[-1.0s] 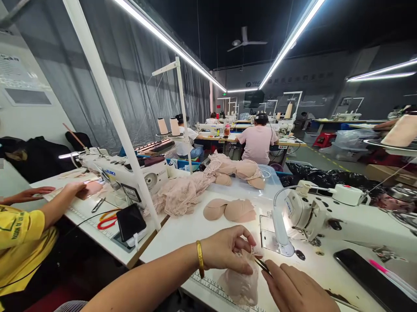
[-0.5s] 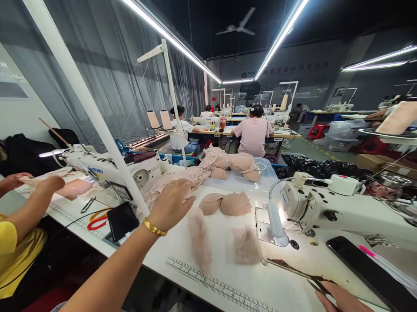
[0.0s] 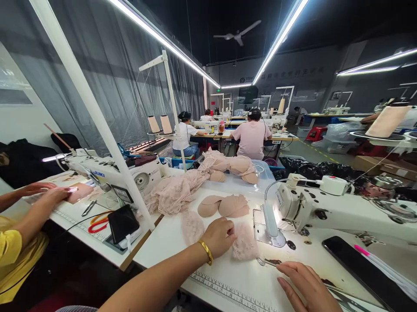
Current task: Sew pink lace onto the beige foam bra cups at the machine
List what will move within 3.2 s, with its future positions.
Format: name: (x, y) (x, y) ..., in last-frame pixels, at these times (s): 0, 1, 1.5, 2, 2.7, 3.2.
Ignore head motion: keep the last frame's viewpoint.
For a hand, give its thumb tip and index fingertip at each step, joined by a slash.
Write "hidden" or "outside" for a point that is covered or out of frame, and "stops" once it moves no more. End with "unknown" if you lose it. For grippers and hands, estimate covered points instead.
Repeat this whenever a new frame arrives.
pink lace piece: (244, 243) (247, 287) (243, 303) (245, 278) (245, 278) (248, 278)
beige foam bra cup: (209, 205) (209, 205) (209, 205) (211, 207) (249, 254) (253, 264)
left hand: (235, 238)/(233, 239) (245, 259)/(228, 254) (248, 260)/(231, 258) (221, 205)/(219, 195) (249, 243)/(249, 244) (261, 263)/(255, 248)
right hand: (279, 279)/(274, 267) (274, 282)/(274, 292) (269, 282)/(263, 278) (268, 242)/(264, 259) (270, 251)/(264, 254) (282, 262)/(272, 256)

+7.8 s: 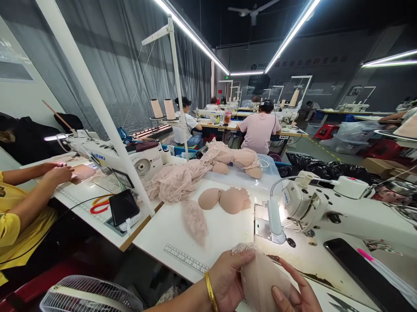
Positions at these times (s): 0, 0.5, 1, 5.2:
pink lace piece: (261, 279) (264, 278) (284, 271) (280, 244)
beige foam bra cup: (266, 283) (270, 281) (285, 274) (281, 246)
left hand: (257, 251)/(264, 254) (264, 252)/(268, 255) (262, 295)/(261, 291) (264, 244)/(267, 244)

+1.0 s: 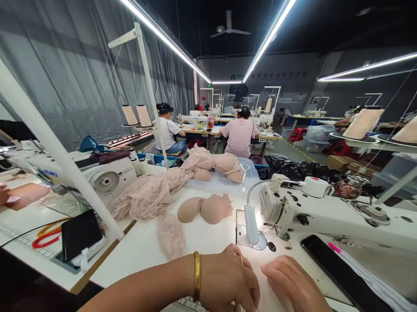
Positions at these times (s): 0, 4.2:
pink lace piece: (264, 288) (262, 254)
beige foam bra cup: (265, 291) (263, 256)
left hand: outside (246, 256)/(249, 256)

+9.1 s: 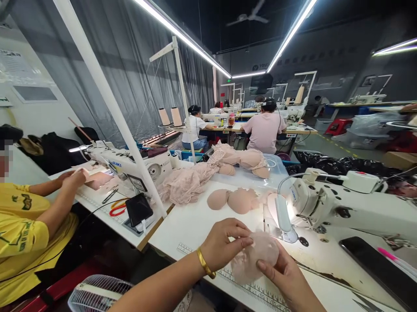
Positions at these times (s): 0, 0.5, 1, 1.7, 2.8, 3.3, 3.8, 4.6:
pink lace piece: (255, 257) (259, 256) (258, 260) (258, 261) (254, 222) (254, 223) (254, 221) (270, 224)
beige foam bra cup: (242, 200) (242, 200) (242, 200) (254, 228) (269, 241) (276, 245) (277, 246) (284, 245)
left hand: (253, 240)/(251, 244) (261, 245)/(257, 237) (253, 244)/(241, 235) (253, 215)/(248, 214) (267, 262)/(264, 254) (269, 239)/(265, 242) (278, 242)/(269, 241) (282, 241)/(275, 234)
right hand: (261, 255)/(256, 237) (275, 245)/(261, 239) (282, 238)/(272, 246) (297, 232)/(276, 237) (289, 243)/(275, 243) (301, 251)/(284, 246) (299, 251)/(285, 245) (298, 242)/(287, 237)

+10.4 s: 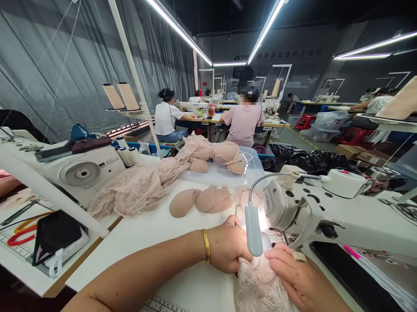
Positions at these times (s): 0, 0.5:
right hand: (280, 266)/(271, 273) (288, 259)/(273, 251)

